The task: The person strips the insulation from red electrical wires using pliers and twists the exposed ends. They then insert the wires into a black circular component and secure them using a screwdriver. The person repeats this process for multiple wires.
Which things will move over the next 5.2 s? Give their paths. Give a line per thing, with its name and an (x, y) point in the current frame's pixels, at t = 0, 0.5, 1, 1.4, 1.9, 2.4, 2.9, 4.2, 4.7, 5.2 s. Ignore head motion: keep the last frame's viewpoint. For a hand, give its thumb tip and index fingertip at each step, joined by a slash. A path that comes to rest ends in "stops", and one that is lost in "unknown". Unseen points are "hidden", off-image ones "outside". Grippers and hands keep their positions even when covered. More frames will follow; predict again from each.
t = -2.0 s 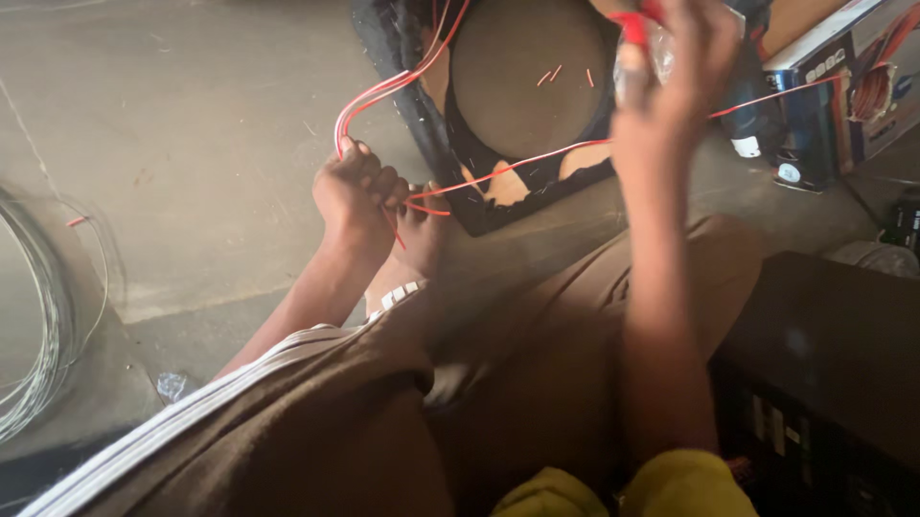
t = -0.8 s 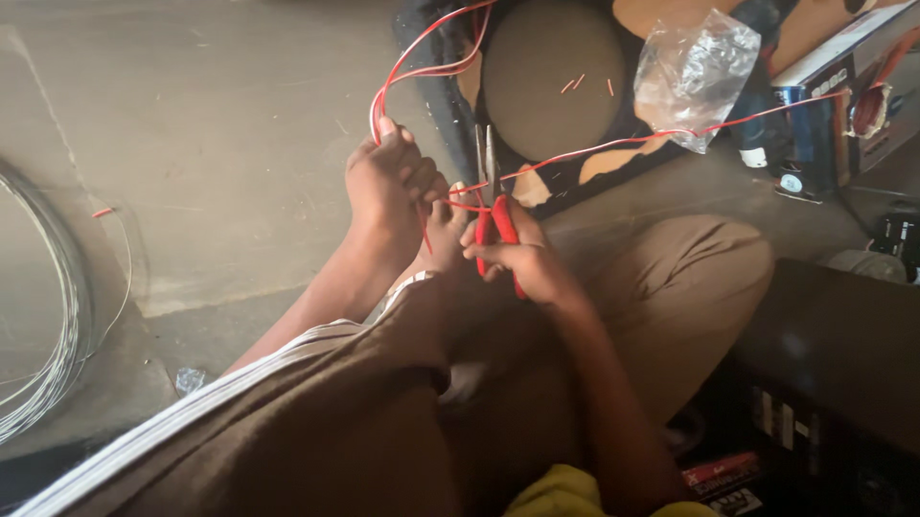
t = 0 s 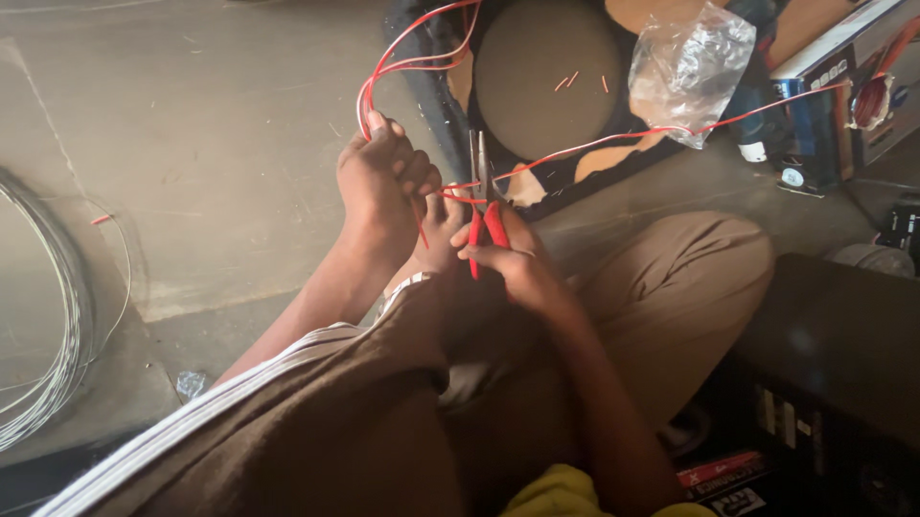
red-handled needle-nose pliers: (484, 208) (490, 198) (527, 87) (511, 99) (638, 106) (577, 139) (532, 139) (765, 147) (848, 108) outside
long red-and-white wire: (582, 146) (590, 136) (623, 52) (623, 71) (679, 165) (662, 173) (654, 183) (589, 144) (606, 165) (661, 160)
bunch of short red wires: (371, 83) (372, 64) (472, 33) (486, 37) (371, 75) (383, 114) (431, 199) stops
left hand: (376, 114)/(397, 135) (373, 90)/(398, 115) outside outside/(423, 2) (343, 142)/(346, 151) (304, 210)/(281, 195) (492, 157)/(481, 165) (383, 128)/(378, 130) (404, 172)/(400, 169) (388, 192)/(383, 159)
right hand: (469, 250)/(460, 196) (468, 222)/(474, 179) (495, 94)/(499, 98) (484, 101)/(491, 109) (621, 96)/(617, 75) (572, 171)/(590, 148) (533, 173)/(557, 148) (739, 122)/(750, 113) (884, 93)/(871, 72) outside

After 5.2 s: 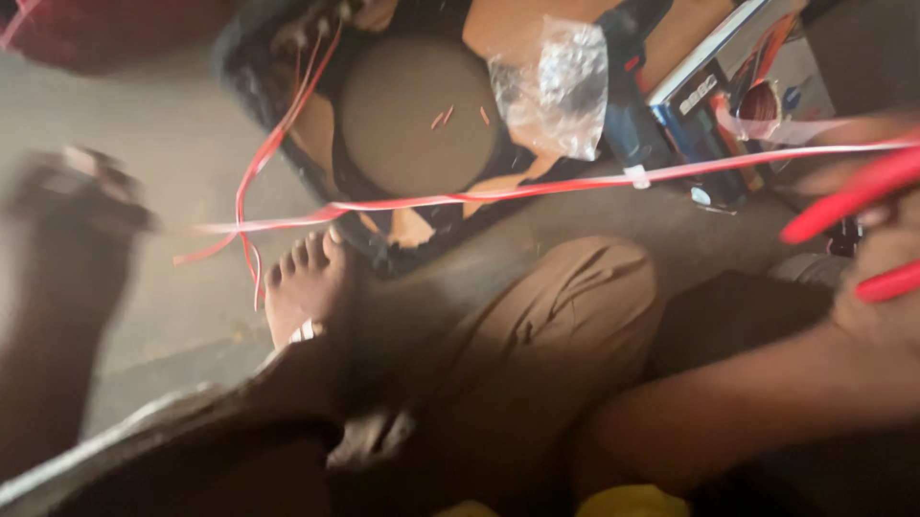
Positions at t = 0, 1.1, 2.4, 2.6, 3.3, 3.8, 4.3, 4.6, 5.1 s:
red-handled needle-nose pliers: (877, 201) (341, 139) (384, 86) (391, 87) (384, 102) (379, 125) (378, 121) (372, 120) (371, 116)
long red-and-white wire: (532, 190) (543, 184) (544, 189) (547, 189) (551, 192) (530, 185) (519, 190) (512, 186) (513, 178)
left hand: (280, 243)/(268, 211) (303, 101)/(301, 94) (352, 67)/(342, 57) (353, 64)/(344, 58) (384, 119)/(346, 82) (370, 131)/(334, 126) (355, 110)/(346, 106) (342, 97)/(340, 92) (338, 102)/(344, 99)
right hand: (845, 197)/(874, 139) (343, 202)/(321, 137) (399, 129)/(395, 69) (404, 124)/(408, 86) (395, 168)/(392, 137) (375, 194)/(383, 157) (378, 187)/(365, 131) (382, 189)/(365, 141) (382, 192)/(364, 147)

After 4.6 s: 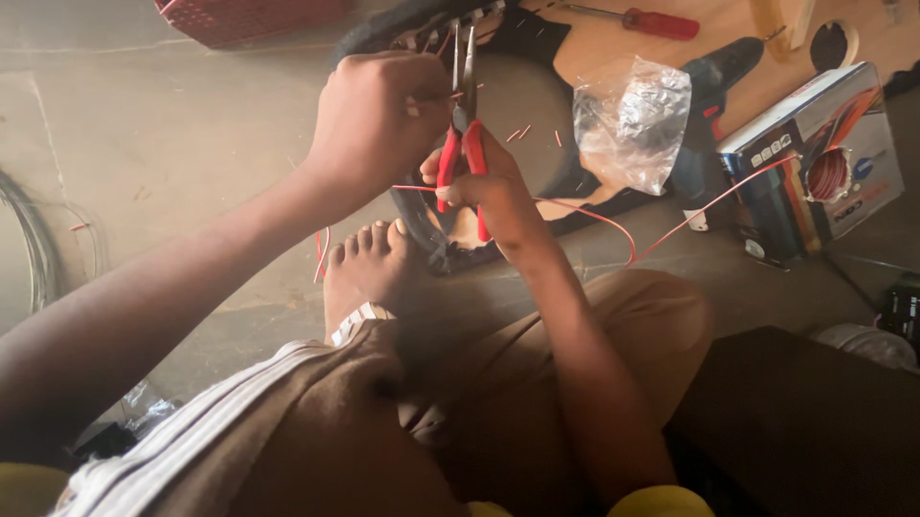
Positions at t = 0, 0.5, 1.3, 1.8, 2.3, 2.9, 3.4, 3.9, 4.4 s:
red-handled needle-nose pliers: (463, 126) (466, 123) (469, 121) (473, 120) (499, 109) (495, 161) (526, 123) (619, 79) (563, 102)
long red-and-white wire: (578, 208) (582, 201) (581, 198) (583, 197) (591, 208) (609, 168) (584, 170) (499, 198) (520, 198)
left hand: (438, 102)/(437, 97) (435, 106)/(440, 104) (439, 105)/(454, 91) (444, 97)/(459, 84) (499, 87)/(481, 73) (497, 132)/(478, 147) (418, 94)/(411, 127) (370, 149)/(383, 154) (369, 141)/(382, 141)
right hand: (452, 191)/(444, 145) (455, 193)/(443, 149) (452, 190)/(448, 137) (454, 187)/(448, 129) (459, 158)/(472, 125) (470, 167)/(451, 164) (466, 147)/(485, 134) (566, 110)/(641, 92) (406, 151)/(409, 130)

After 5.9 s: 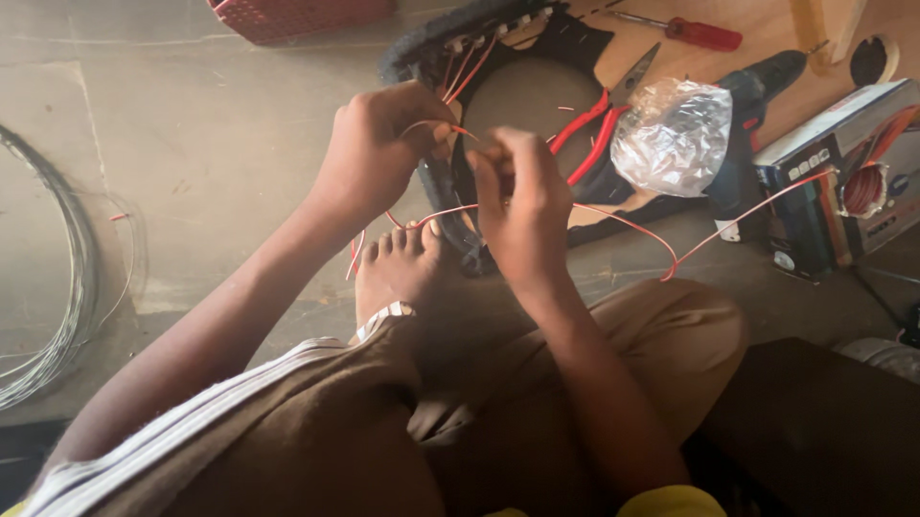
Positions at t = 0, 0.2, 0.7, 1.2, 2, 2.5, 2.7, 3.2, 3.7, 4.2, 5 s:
long red-and-white wire: (592, 210) (593, 209) (596, 210) (600, 209) (600, 210) (609, 212) (608, 212) (606, 211) (607, 209) (607, 206) (512, 195)
left hand: (438, 130)/(446, 126) (441, 132)/(449, 126) (443, 124)/(449, 118) (443, 121)/(447, 111) (461, 140)/(465, 128) (452, 131)/(453, 114) (454, 135)/(457, 122) (459, 142)/(465, 127) (468, 139)/(474, 124) (461, 144)/(468, 129) (455, 152)/(469, 149)
right hand: (480, 152)/(492, 146) (488, 144)/(486, 151) (494, 130)/(494, 135) (494, 128)/(495, 134) (494, 135)/(495, 132) (511, 134)/(490, 128) (506, 137)/(489, 131) (510, 135)/(501, 134) (509, 128)/(502, 135) (505, 132)/(499, 136) (522, 101)/(525, 102)

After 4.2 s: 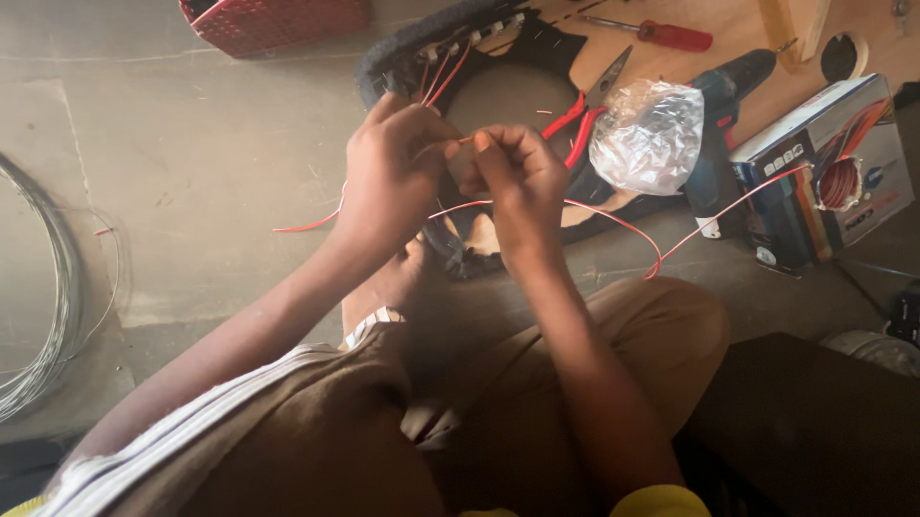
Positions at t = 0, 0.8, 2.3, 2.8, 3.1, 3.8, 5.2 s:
red-handled screwdriver: (655, 33) (655, 33) (569, 87) (567, 87) (559, 93) (536, 112) (540, 111)
long red-and-white wire: (586, 207) (494, 198) (511, 200) stops
left hand: (440, 149)/(446, 134) (435, 157)/(450, 154) (457, 75)/(466, 61) (462, 71)/(464, 58) (453, 74)/(467, 56) (467, 52)/(467, 35) (465, 50)/(462, 28)
right hand: (483, 137)/(478, 140) (500, 106)/(503, 107) (553, 109)/(561, 101) (550, 111)/(558, 104) (543, 114)/(554, 107) (531, 132)/(535, 119) (519, 125)/(525, 122)

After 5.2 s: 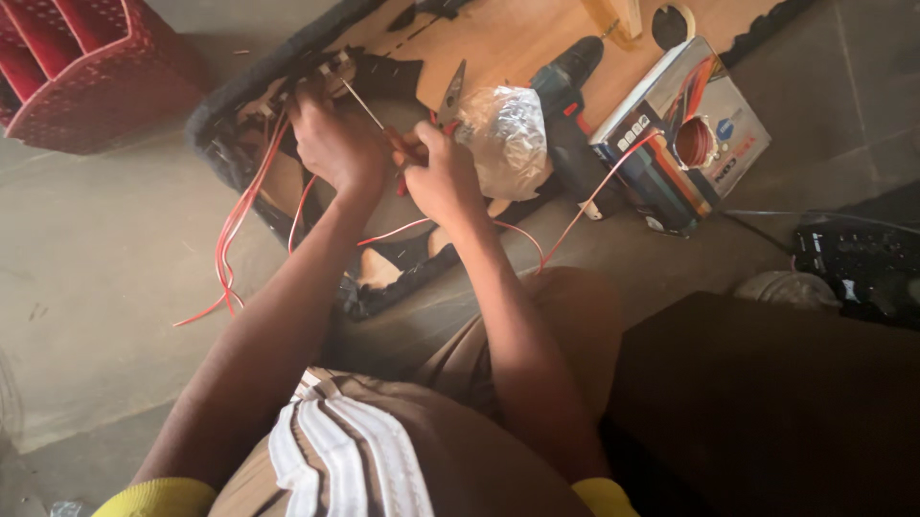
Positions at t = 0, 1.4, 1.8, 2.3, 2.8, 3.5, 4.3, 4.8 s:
red-handled screwdriver: (391, 139) (403, 137) (323, 184) (323, 184) (323, 184) (323, 184) (350, 158) (366, 143)
long red-and-white wire: (410, 225) (389, 227) (393, 238) (390, 253) (387, 263) (379, 263) (377, 260) (370, 250)
bunch of short red wires: (241, 204) (241, 204) (297, 132) (290, 143) (289, 150) (291, 151) (294, 153) (228, 309)
left hand: (326, 95)/(317, 75) (316, 188)/(302, 168) (319, 172)/(316, 168) (316, 189)/(317, 179) (314, 198)/(313, 187) (300, 199)/(296, 178) (302, 197)/(296, 178) (334, 107)/(304, 43)
right hand: (397, 153)/(403, 149) (415, 150)/(425, 133) (366, 113)/(356, 110) (357, 118)/(356, 101) (356, 129)/(356, 103) (360, 125)/(365, 110) (360, 120)/(362, 108) (384, 160)/(401, 151)

